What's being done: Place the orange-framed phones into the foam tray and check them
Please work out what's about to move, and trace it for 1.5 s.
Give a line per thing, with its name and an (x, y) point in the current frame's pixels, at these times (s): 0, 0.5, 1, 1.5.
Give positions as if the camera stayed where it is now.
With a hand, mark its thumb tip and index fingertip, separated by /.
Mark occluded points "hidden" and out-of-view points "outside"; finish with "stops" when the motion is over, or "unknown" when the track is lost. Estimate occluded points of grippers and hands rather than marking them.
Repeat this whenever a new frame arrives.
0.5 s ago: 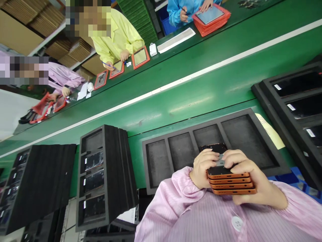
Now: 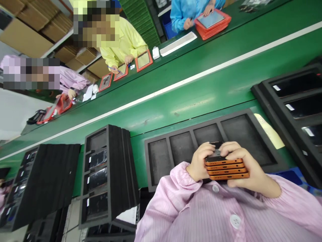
stack of orange-framed phones: (224, 164) (220, 159) (215, 153) (215, 153)
left hand: (219, 168)/(213, 153) (212, 154)/(220, 152) (205, 144)/(204, 149) (213, 142)/(202, 149)
right hand: (227, 181)/(226, 162) (238, 191)/(238, 174) (216, 144)/(222, 148) (214, 141)/(224, 146)

